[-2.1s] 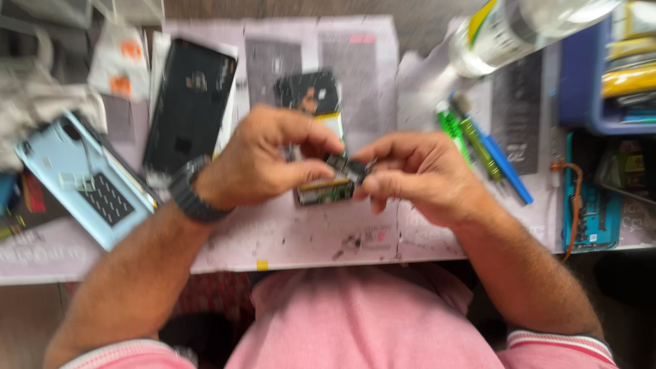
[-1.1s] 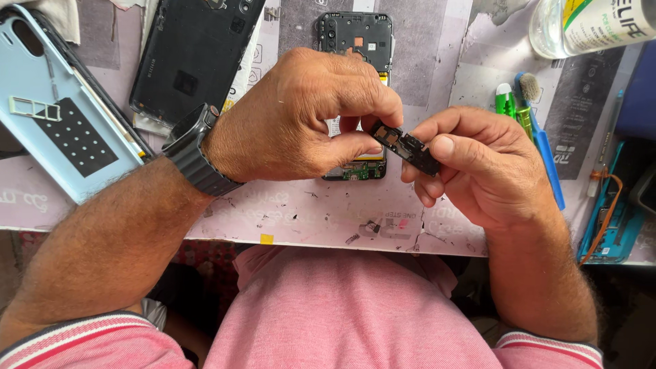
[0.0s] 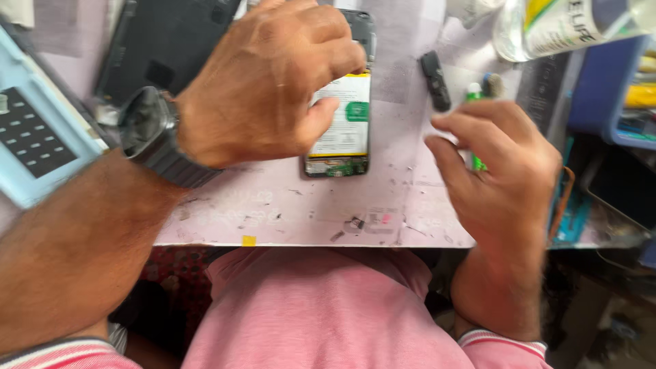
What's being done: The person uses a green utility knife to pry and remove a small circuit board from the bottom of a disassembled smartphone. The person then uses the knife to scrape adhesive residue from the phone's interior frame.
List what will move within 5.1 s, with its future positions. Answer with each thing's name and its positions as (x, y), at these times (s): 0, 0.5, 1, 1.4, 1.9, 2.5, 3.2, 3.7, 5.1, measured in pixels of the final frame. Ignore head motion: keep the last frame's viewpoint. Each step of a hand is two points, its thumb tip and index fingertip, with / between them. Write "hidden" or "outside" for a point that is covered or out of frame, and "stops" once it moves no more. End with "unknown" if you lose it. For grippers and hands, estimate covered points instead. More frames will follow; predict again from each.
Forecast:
green utility knife: (476, 128) (476, 128) (476, 128) (494, 133) (471, 133) (475, 129) (385, 237) (406, 230) (372, 231)
left hand: (328, 106)/(352, 69) (327, 124)/(348, 89) (331, 125)/(347, 91) (321, 139)/(341, 106) (326, 143)/(345, 105) (330, 158)/(340, 107) (316, 152)/(342, 100) (318, 154)/(340, 100) (324, 166)/(347, 94)
right hand: (438, 134)/(452, 119) (516, 169)/(532, 149) (489, 161)/(505, 140) (486, 166)/(494, 150) (473, 170)/(491, 151) (478, 166)/(493, 135) (364, 224)/(364, 210) (385, 223)/(385, 212) (351, 242)/(362, 211)

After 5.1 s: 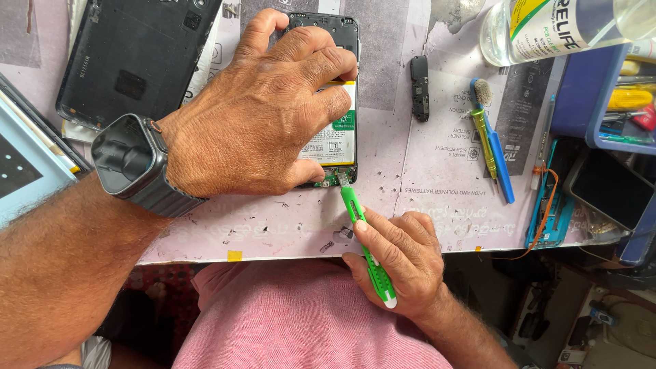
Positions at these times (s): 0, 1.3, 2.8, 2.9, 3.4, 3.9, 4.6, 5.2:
green utility knife: (368, 244) (374, 244) (370, 245) (369, 245) (377, 244) (392, 255) (376, 262) (357, 257)
left hand: (320, 176)/(345, 102) (319, 175)/(342, 104) (320, 176)/(343, 103) (320, 177)/(344, 104) (320, 175)/(343, 104) (320, 177)/(345, 101) (310, 171)/(336, 111) (309, 167)/(341, 111)
right hand: (346, 252)/(358, 223) (358, 241)/(368, 223) (357, 239)/(358, 226) (356, 240)/(357, 226) (356, 247)/(365, 221) (375, 244)/(381, 229) (360, 252)/(365, 242) (349, 258)/(341, 244)

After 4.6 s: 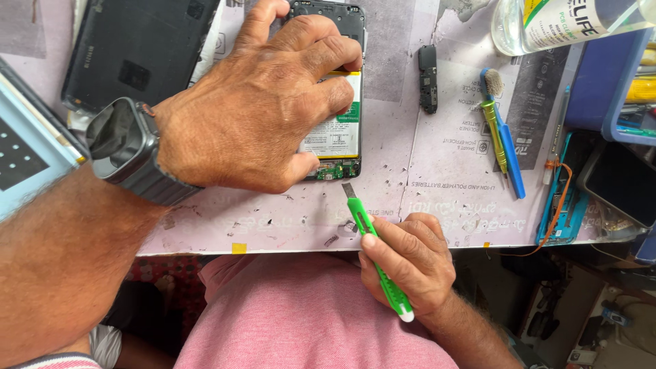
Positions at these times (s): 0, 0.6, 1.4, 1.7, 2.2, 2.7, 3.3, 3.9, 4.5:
green utility knife: (378, 255) (359, 250) (359, 246) (362, 246) (354, 253) (353, 249) (351, 246) (412, 249) (391, 236)
left hand: (311, 163)/(336, 101) (310, 159)/(342, 102) (321, 179)/(334, 153) (316, 178)/(330, 150) (304, 169)/(322, 150) (306, 173)/(329, 157) (308, 172)/(329, 153) (309, 174)/(330, 149) (319, 179)/(332, 142)
right hand: (363, 245)/(367, 235) (351, 252)/(342, 237) (344, 250)/(342, 232) (348, 247)/(350, 230) (332, 246)/(344, 232) (335, 239)/(345, 227) (338, 236)/(345, 226) (393, 230)/(401, 221) (370, 227)/(368, 213)

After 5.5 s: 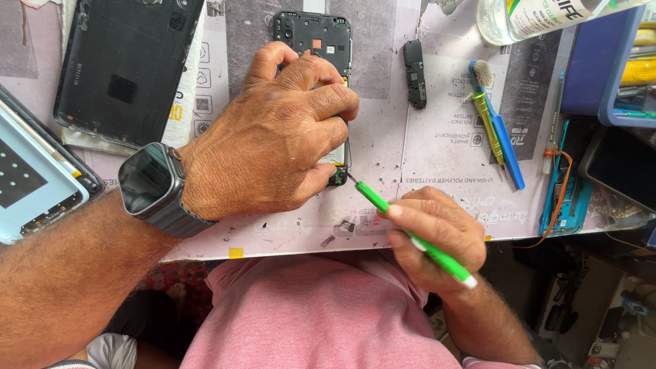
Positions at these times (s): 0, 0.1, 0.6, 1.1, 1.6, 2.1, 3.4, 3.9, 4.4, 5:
green utility knife: (413, 232) (419, 232) (381, 261) (378, 262) (367, 260) (362, 260) (364, 268) (357, 262) (356, 263) (401, 176)
left hand: (329, 170)/(331, 144) (329, 169)/(334, 145) (325, 168)/(334, 146) (329, 165)/(332, 151) (329, 161)/(331, 157) (325, 169)/(328, 161) (323, 157)/(317, 167) (319, 155)/(319, 162) (312, 155)/(316, 165) (292, 182)/(304, 164)
right hand: (390, 224)/(393, 207) (396, 223)/(402, 203) (365, 249)/(360, 241) (356, 257)/(357, 248) (347, 261)/(344, 248) (352, 264)/(341, 247) (348, 256)/(343, 248) (342, 256)/(336, 247) (344, 253)/(339, 245) (383, 190)/(376, 165)

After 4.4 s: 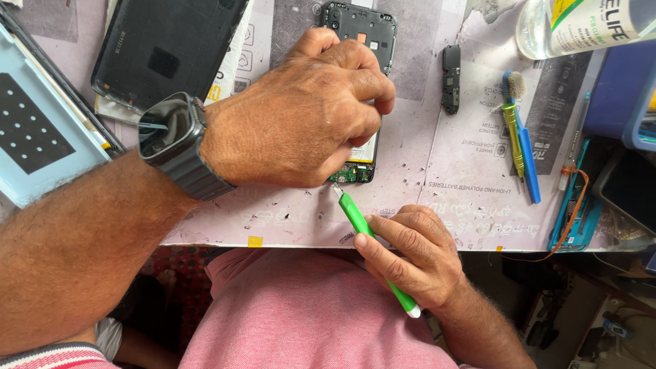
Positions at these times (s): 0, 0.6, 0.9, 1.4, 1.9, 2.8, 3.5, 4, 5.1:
green utility knife: (377, 253) (427, 172) (428, 152) (424, 130) (421, 127) (501, 187) (493, 196) (489, 216) (481, 188)
small green circuit board: (346, 174) (346, 174) (346, 174) (345, 167) (343, 160) (337, 164) (340, 168) (329, 177) (335, 144)
left hand: (346, 141)/(348, 152) (322, 167)/(336, 149) (322, 168)/(336, 149) (332, 163)/(332, 161) (336, 173)/(335, 160) (333, 177)/(328, 166) (330, 183)/(331, 168) (319, 189)/(319, 176) (324, 159)/(318, 141)
right hand: (363, 243)/(363, 233) (408, 184)/(402, 160) (415, 166)/(402, 146) (409, 137)/(393, 127) (405, 127)/(388, 124) (476, 192)/(466, 167) (470, 199)/(465, 176) (452, 216)/(461, 190) (463, 212)/(461, 207)

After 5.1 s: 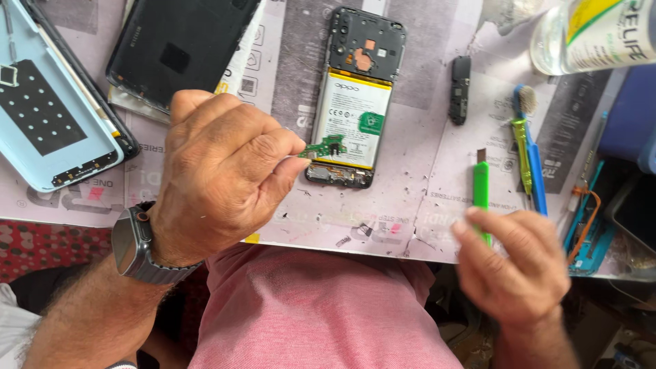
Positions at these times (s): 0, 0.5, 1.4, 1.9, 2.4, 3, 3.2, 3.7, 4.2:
small green circuit board: (323, 148) (322, 166) (330, 184) (332, 185) (333, 185) (390, 200) (355, 236) (353, 245) (372, 275)
left hand: (308, 163)/(298, 146) (309, 177)/(303, 162) (316, 196)/(316, 175) (321, 198)/(319, 177) (321, 196)/(318, 176) (310, 170)/(316, 154) (319, 165)/(326, 142) (344, 96)/(350, 91) (336, 85)/(343, 89)
right hand: (462, 223)/(458, 219) (343, 180)/(348, 166) (353, 177)/(357, 162) (353, 177)/(357, 161) (356, 176)/(355, 161) (407, 201)/(411, 184) (374, 235)/(375, 224) (374, 246)/(373, 235) outside

